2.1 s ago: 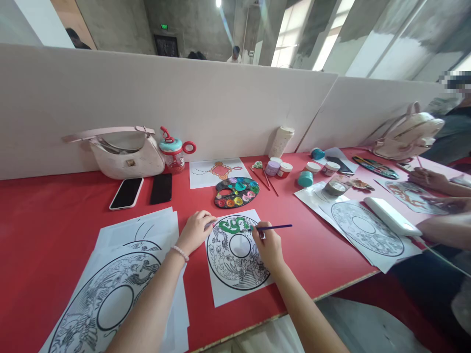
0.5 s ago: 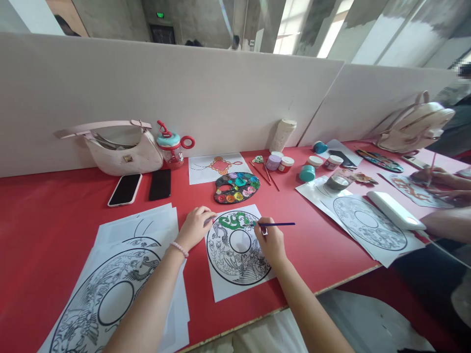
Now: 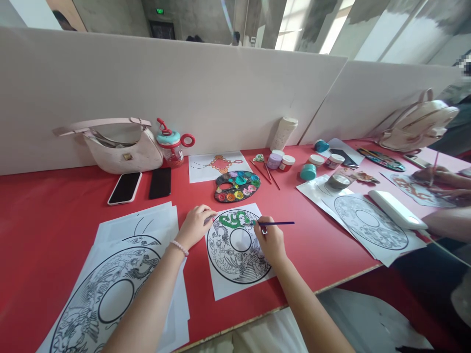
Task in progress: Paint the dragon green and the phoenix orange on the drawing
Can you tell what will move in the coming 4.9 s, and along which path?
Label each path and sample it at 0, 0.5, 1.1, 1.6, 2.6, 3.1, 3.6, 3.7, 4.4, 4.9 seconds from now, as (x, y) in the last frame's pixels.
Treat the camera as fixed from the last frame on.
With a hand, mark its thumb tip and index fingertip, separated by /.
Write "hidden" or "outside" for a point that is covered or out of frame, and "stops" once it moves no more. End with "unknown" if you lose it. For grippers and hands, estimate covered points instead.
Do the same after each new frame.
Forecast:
long blue paintbrush: (272, 224) (273, 222) (275, 223) (274, 223) (278, 225) (284, 209) (288, 218) stops
right hand: (256, 222)/(258, 227) (257, 221)/(258, 225) (259, 222)/(260, 226) (258, 223)/(259, 227) (259, 223)/(260, 225) (263, 213)/(259, 214) (260, 222)/(270, 221) stops

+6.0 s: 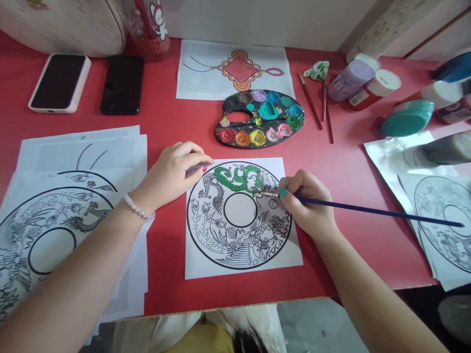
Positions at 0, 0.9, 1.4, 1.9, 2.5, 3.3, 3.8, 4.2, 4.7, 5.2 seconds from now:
long blue paintbrush: (356, 209) (360, 213) (357, 216) (356, 216) (354, 216) (351, 219) (349, 219) (349, 220) (372, 222) (374, 224)
right hand: (281, 194)/(299, 197) (280, 194)/(301, 201) (280, 197)/(301, 204) (279, 196)/(300, 203) (279, 194)/(302, 202) (277, 195)/(296, 202) (278, 196)/(296, 202) (277, 196)/(294, 203) (289, 196)/(309, 202) (286, 200)/(306, 205)

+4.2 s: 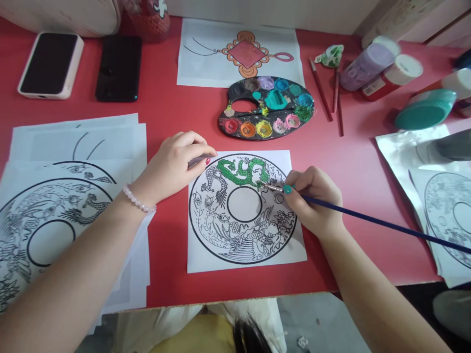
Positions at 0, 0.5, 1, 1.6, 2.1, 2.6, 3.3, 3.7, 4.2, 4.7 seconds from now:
long blue paintbrush: (362, 217) (388, 219) (389, 221) (384, 220) (382, 221) (379, 220) (387, 220) (386, 223) (380, 220) (370, 219)
right hand: (283, 191)/(302, 198) (297, 190)/(319, 198) (293, 194)/(315, 201) (293, 194)/(315, 199) (294, 196)/(316, 201) (293, 196)/(314, 201) (296, 195)/(317, 199) (297, 193)/(317, 199) (297, 192)/(315, 198) (294, 192)/(310, 197)

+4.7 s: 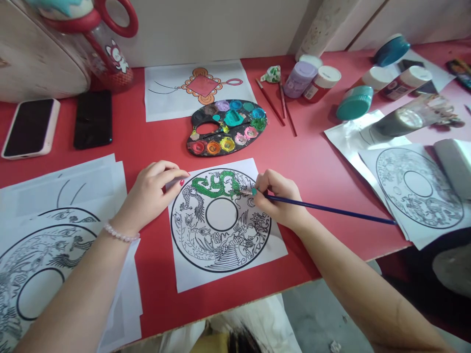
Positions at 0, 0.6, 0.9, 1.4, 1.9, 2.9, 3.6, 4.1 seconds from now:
long blue paintbrush: (316, 206) (318, 206) (319, 206) (315, 205) (319, 205) (328, 205) (331, 206) (325, 205)

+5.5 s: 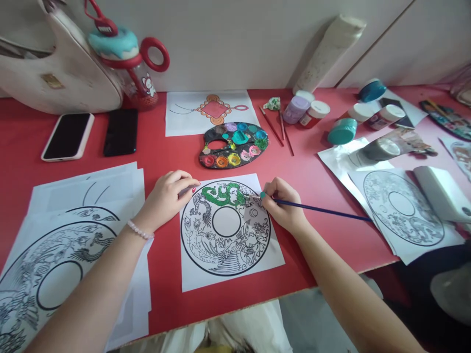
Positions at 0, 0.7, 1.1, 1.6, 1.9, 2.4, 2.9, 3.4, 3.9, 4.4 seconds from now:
long blue paintbrush: (308, 207) (297, 205) (296, 207) (292, 206) stops
right hand: (264, 198)/(275, 200) (261, 198)/(269, 200) (260, 199)/(270, 202) (258, 195)/(265, 199) (257, 195)/(265, 198) (258, 192)/(264, 196) (256, 192)/(263, 196) stops

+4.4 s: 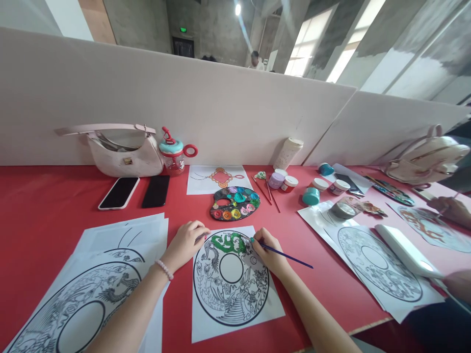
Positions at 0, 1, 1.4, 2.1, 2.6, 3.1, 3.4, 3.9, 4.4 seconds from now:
long blue paintbrush: (280, 253) (278, 253) (275, 258) (272, 260) (272, 261) (271, 260) (272, 260) (273, 259) (276, 258)
right hand: (253, 240)/(258, 245) (251, 240)/(256, 244) (250, 243)/(252, 244) stops

